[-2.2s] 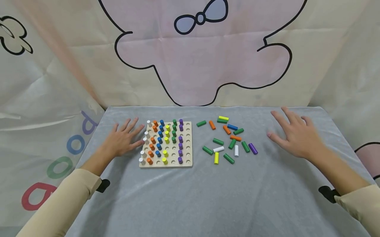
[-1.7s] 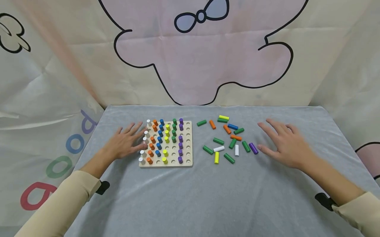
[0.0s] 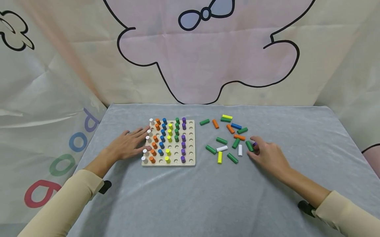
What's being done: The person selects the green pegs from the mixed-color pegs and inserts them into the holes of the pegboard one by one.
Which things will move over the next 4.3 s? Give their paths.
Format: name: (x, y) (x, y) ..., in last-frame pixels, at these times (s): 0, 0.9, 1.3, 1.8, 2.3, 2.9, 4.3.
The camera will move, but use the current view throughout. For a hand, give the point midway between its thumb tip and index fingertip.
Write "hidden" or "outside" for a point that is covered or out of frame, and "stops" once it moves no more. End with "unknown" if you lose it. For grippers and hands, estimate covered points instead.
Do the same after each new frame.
green peg: (249, 145) (252, 142) (245, 135) (229, 138) (212, 143) (197, 150) (192, 159)
right hand: (253, 147) (256, 139) (250, 133) (234, 135) (214, 140) (198, 144) (190, 154)

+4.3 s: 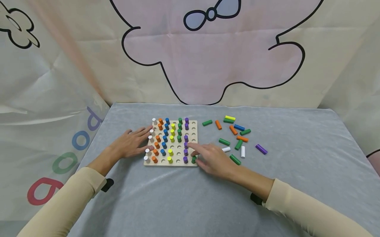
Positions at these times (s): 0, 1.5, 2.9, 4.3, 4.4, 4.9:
green peg: (245, 132) hidden (246, 133) (245, 128) (245, 128) (227, 133)
right hand: (193, 154) (239, 135) (251, 130) (250, 124) (248, 124) (230, 128)

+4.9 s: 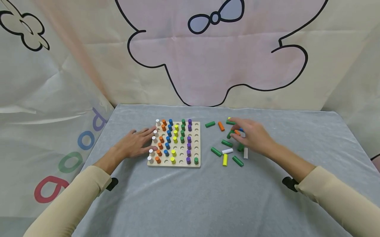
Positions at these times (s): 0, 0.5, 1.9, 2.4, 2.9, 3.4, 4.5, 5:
green peg: (230, 134) (212, 138) (197, 151) stops
right hand: (233, 129) (213, 133) (196, 148) (195, 150) (202, 148) (222, 144) (244, 141) (244, 142)

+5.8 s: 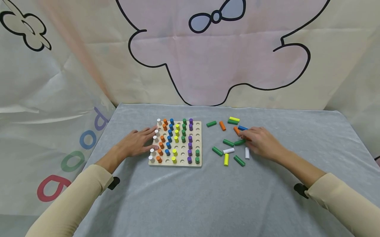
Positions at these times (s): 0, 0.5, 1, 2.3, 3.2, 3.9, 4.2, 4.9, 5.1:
green peg: (239, 142) (240, 140) (237, 136) (216, 133) (201, 140) (198, 143) stops
right hand: (246, 141) (244, 138) (242, 135) (217, 131) (201, 138) (197, 142) (196, 143) (211, 145) (222, 146)

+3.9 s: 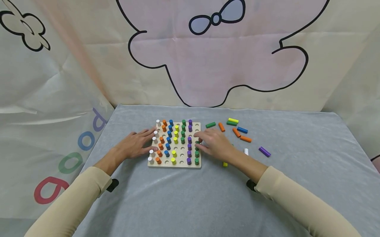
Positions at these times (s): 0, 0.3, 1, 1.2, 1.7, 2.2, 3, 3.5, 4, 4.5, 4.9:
green peg: (238, 162) (238, 162) (238, 162) (238, 162) (238, 162) (238, 162) (238, 161) (238, 157) (235, 156) (231, 152) (228, 149)
right hand: (197, 143) (195, 144) (211, 146) (222, 147) (238, 153) (240, 160) (242, 162) (241, 158) (236, 155) (231, 153) (228, 150)

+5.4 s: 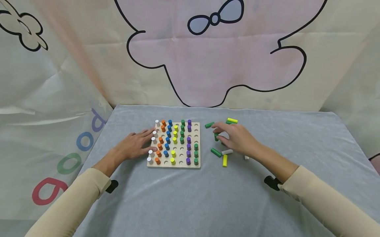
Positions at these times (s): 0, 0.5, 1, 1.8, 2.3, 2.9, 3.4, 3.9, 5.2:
green peg: (216, 137) (207, 135) (200, 136) (196, 140) stops
right hand: (217, 134) (207, 130) (200, 133) (196, 136) (197, 137) (205, 137) (225, 141) (232, 144) (231, 139)

